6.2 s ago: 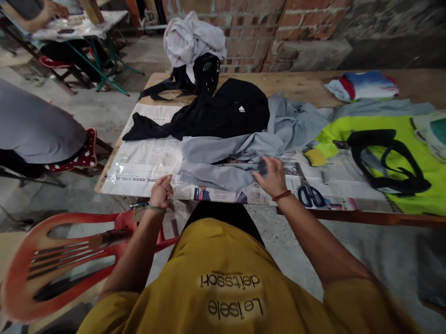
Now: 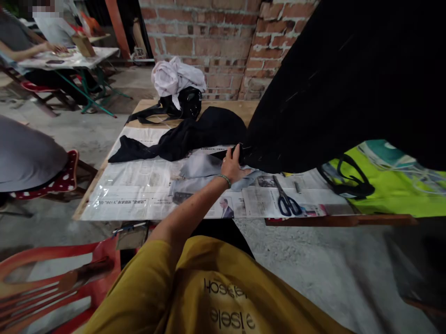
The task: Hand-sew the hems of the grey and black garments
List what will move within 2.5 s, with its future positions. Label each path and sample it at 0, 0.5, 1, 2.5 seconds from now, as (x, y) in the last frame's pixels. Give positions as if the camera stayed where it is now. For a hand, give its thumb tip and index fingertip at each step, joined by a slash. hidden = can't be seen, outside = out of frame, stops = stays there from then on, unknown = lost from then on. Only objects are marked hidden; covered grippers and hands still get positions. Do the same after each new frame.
black trousers with white-striped cuffs: (341, 93) (335, 82) (226, 176) (223, 148)
left hand: (251, 169)/(240, 145) (71, 30)/(114, 4) (107, 190)/(110, 191) (137, 191)/(139, 186)

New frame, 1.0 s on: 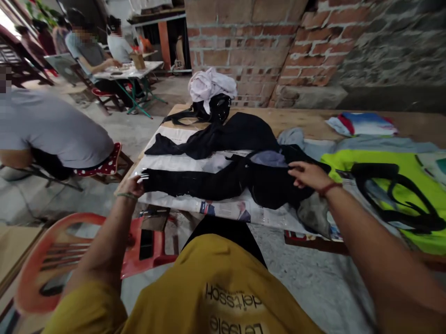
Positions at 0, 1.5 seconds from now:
black trousers with white-striped cuffs: (247, 179) (248, 152)
left hand: (142, 175)/(144, 176) (164, 181)/(166, 176)
right hand: (287, 171)/(288, 166) (268, 160)/(270, 151)

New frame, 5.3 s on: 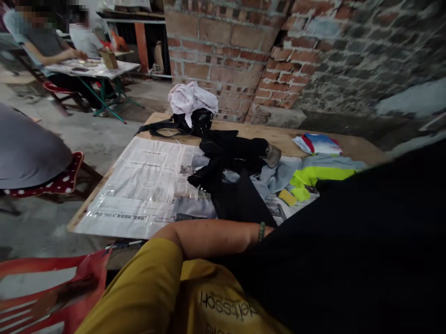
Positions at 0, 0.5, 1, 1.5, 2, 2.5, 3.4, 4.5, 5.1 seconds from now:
black trousers with white logo: hidden (299, 173) (222, 174) (221, 177) (221, 176) (234, 184) (238, 181) (238, 185) (237, 186)

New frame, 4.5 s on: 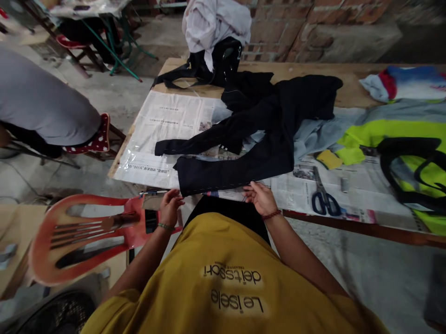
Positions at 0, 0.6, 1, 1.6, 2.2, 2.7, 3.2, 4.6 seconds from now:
black trousers with white logo: (268, 139) (267, 139) (267, 140) (268, 139) (270, 141) (265, 137) (260, 136) (255, 130)
left hand: (179, 196)/(176, 191) (185, 191)/(181, 195) (182, 192)/(180, 194) (178, 188)/(177, 193) (181, 166)/(184, 175) (187, 170)/(187, 164) (178, 161)/(175, 152) (162, 167)/(159, 165)
right hand: (248, 180)/(252, 185) (254, 177)/(259, 185) (261, 178)/(262, 186) (261, 177)/(262, 186) (289, 153)/(284, 165) (263, 163)/(263, 162) (266, 154)/(269, 154) (257, 141)/(261, 151)

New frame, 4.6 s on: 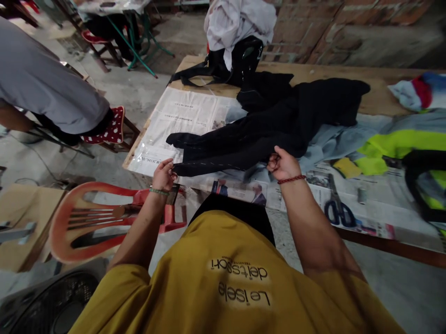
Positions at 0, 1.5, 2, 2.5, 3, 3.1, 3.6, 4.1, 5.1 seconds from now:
black trousers with white logo: (272, 132) (271, 136) (279, 140) (280, 139) (275, 139) (272, 141) (277, 150) (289, 148) (275, 141)
left hand: (175, 162)/(171, 160) (191, 179)/(193, 175) (188, 160)/(188, 159) (184, 128)/(188, 123) (210, 208)/(213, 207) (215, 217)/(219, 215) (218, 223)/(222, 223) (215, 182)/(214, 180) (187, 162)/(184, 160)
right hand: (273, 143)/(275, 153) (249, 169)/(254, 175) (257, 187)/(261, 195) (278, 181)/(276, 195) (251, 149)/(259, 156) (263, 149)/(272, 158) (285, 170)/(292, 173) (334, 149)/(345, 146) (263, 148)/(265, 136)

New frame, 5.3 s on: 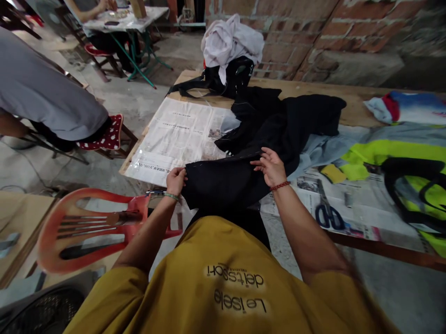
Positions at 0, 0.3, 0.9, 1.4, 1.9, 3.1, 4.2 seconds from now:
blue-handled scissors: (325, 208) (325, 208) (325, 208) (325, 208) (325, 208) (325, 206) (274, 174)
left hand: (185, 169)/(185, 170) (201, 167)/(196, 168) (199, 186)/(198, 183) (204, 194)/(205, 189) (214, 187)/(205, 196) (216, 149)/(218, 147) (252, 185)/(251, 185)
right hand: (259, 159)/(261, 149) (267, 156)/(271, 148) (276, 168)/(279, 167) (280, 174)/(282, 173) (282, 184)/(284, 183) (321, 219)/(324, 212) (259, 176)/(267, 173)

